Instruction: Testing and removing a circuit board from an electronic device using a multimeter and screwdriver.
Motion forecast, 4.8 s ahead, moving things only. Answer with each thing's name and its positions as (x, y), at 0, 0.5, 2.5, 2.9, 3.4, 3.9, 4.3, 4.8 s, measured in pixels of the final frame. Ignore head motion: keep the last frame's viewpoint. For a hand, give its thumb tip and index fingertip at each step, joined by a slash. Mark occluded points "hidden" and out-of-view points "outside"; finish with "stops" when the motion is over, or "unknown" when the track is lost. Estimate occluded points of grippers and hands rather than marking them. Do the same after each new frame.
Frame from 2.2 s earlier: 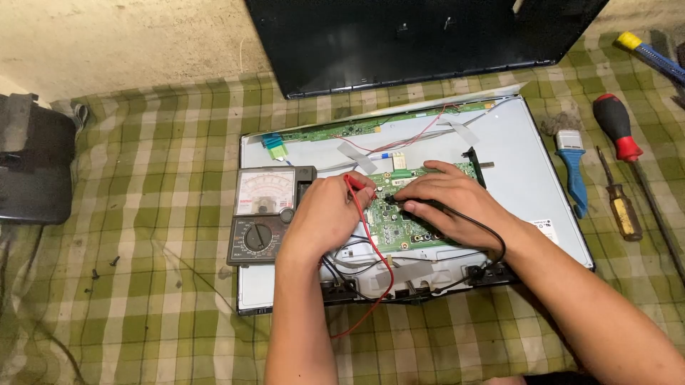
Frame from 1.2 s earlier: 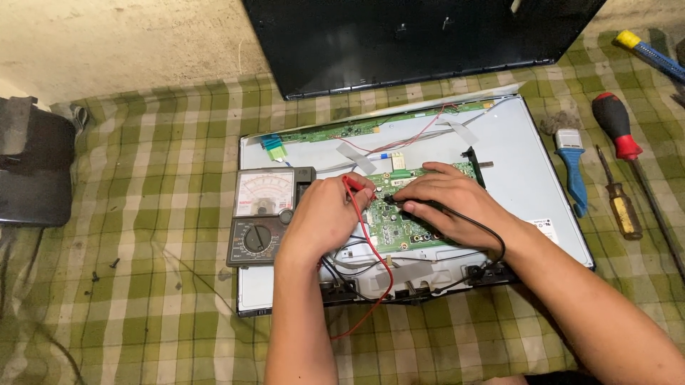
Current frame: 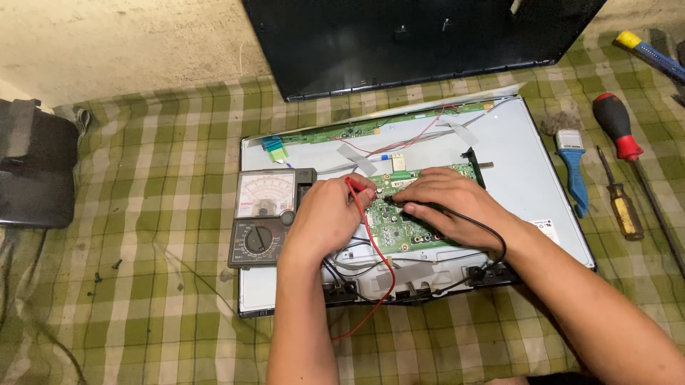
red multimeter probe: (353, 190) (350, 187) (353, 167) (390, 191) (525, 281) (525, 281) (525, 281) (528, 332)
black multimeter probe: (415, 202) (416, 202) (445, 187) (445, 187) (445, 187) (444, 204) (431, 196) outside
left hand: (369, 193)/(375, 194) (364, 190)/(373, 189) (349, 169)/(354, 156) (406, 202)/(428, 160) (406, 203)/(432, 160) (417, 210)/(428, 198) (410, 199)/(414, 193) outside
right hand: (404, 208)/(394, 199) (405, 206)/(395, 200) outside (617, 154)/(619, 145) (573, 172)/(587, 169) (559, 167)/(566, 151) (546, 229)/(547, 201) (526, 348)/(513, 341)

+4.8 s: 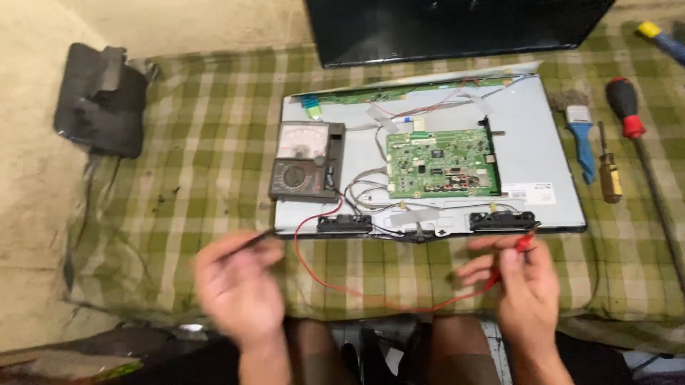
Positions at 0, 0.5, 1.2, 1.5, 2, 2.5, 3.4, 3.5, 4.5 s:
red multimeter probe: (512, 258) (313, 295) stops
black multimeter probe: (246, 245) (248, 339) hidden hidden hidden hidden hidden hidden hidden
gray analog multimeter: (306, 161) (306, 161) (303, 156) (264, 166) stops
gray wire harness with white plug: (354, 185) (354, 185) (354, 185) (354, 185) (367, 195) (368, 196) (365, 197) (365, 199) (372, 198)
left hand: (244, 255)/(235, 247) (166, 305)/(85, 326) (336, 166)/(334, 165) (393, 145)/(379, 153) (384, 150)/(383, 159) (379, 151)/(383, 159) (390, 165)/(381, 174) (390, 164)/(380, 175) (391, 187)/(379, 190)
right hand: (504, 253)/(495, 250) (329, 289)/(321, 264) (487, 133)/(502, 116) (482, 133)/(492, 120) stops

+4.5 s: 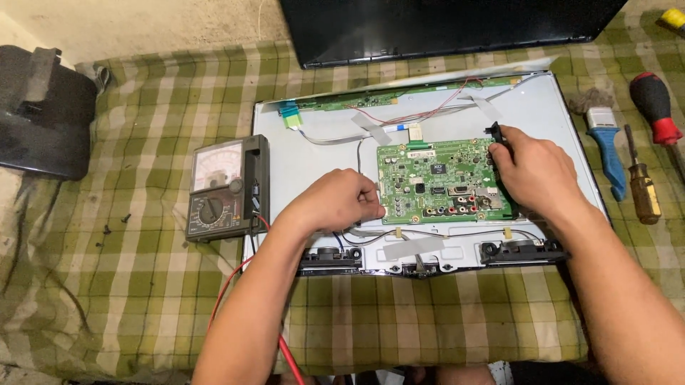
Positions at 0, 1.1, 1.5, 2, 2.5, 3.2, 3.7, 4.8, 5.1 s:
blue and black speaker wire with white plug: (342, 230) (340, 230) (342, 213) (348, 215) (355, 216) (350, 217) (336, 223) (343, 195) (340, 211)
gray wire harness with white plug: (359, 232) (359, 232) (359, 232) (359, 232) (359, 232) (359, 232) (359, 232) (349, 219) (351, 217)
left hand: (383, 214)/(367, 219) (383, 194)/(375, 192) (354, 180)/(348, 167) (391, 188)/(389, 167) (379, 186)/(377, 158) (375, 195)/(379, 167) (334, 206)/(356, 205) (340, 188)/(349, 189) (348, 180)/(345, 179)
right hand: (495, 146)/(503, 130) (499, 145)/(503, 127) (526, 132)/(521, 128) (529, 139)/(523, 137) (506, 160)/(505, 156) (503, 161)/(502, 157) stops

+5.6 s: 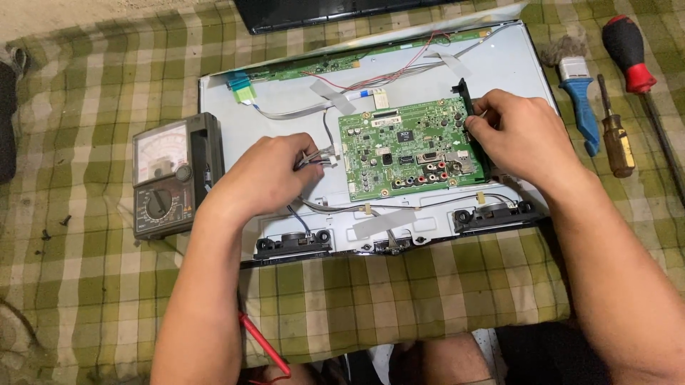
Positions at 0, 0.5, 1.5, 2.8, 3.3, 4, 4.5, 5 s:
left hand: (317, 170)/(312, 164) (301, 139)/(276, 108) (306, 159)/(286, 127) (309, 156)/(292, 136) (308, 156)/(293, 134) (308, 158)/(290, 133) (336, 229)/(319, 131) (333, 229)/(317, 133)
right hand: (472, 121)/(476, 115) (471, 120)/(478, 110) (370, 231)/(367, 224) (375, 243)/(370, 219) (374, 244)/(376, 219) (372, 242)/(369, 226) (367, 231)/(369, 221) (372, 226)/(364, 216)

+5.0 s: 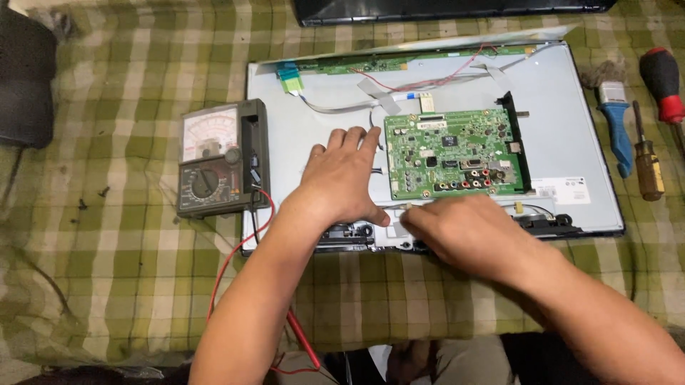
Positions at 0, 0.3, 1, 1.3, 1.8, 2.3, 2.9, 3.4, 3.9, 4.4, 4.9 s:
strip of gray tape: (405, 228) (405, 228) (404, 228) (401, 226) (408, 221) (438, 209) hidden hidden hidden hidden hidden
gray wire harness with white plug: (356, 200) (356, 200) (356, 200) (356, 200) (356, 200) (356, 200) (356, 200) (399, 205) (400, 205) (405, 203) (405, 202)
left hand: (381, 224)/(373, 130) (381, 222)/(372, 130) (381, 224)/(370, 130) (384, 224)/(370, 132) (383, 222)/(371, 133) (383, 223)/(370, 143) (389, 219)/(393, 171) (386, 209)/(380, 199) (382, 204)/(378, 206) (385, 198)/(385, 199) (392, 199)/(393, 199)
right hand: (420, 224)/(411, 214) (411, 227)/(405, 212) (410, 229)/(406, 223) (408, 229)/(408, 225) (419, 233)/(420, 236) (448, 219)/(452, 229) (447, 215)/(440, 210) (415, 211)/(419, 208) (421, 213)/(419, 209) stops

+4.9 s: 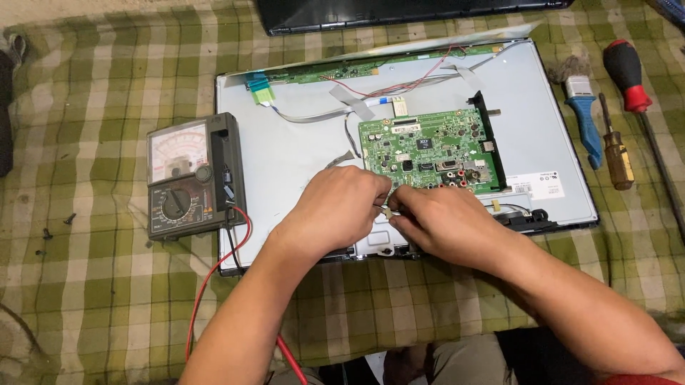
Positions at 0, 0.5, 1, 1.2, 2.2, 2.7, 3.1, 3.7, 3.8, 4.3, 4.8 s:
gray wire harness with white plug: (383, 207) (383, 206) (398, 216) (396, 216) (328, 180) stops
left hand: (369, 206)/(370, 206) (373, 204)/(373, 203) (394, 208)/(379, 209) (400, 213)/(382, 212) (418, 219)/(409, 217) (421, 197)/(416, 193) (409, 190)/(409, 191) (395, 188)/(408, 183) (387, 188)/(408, 183) (379, 187)/(398, 196) (425, 204)/(417, 208)
right hand: (400, 217)/(401, 214) (401, 218)/(402, 211) (435, 199)/(438, 197) (476, 138)/(481, 135) (506, 189)/(505, 199) (505, 206)/(503, 207) outside/(336, 365) (398, 338)/(380, 310) (419, 318)/(403, 295) (421, 354)/(409, 318) (476, 328)/(469, 299)

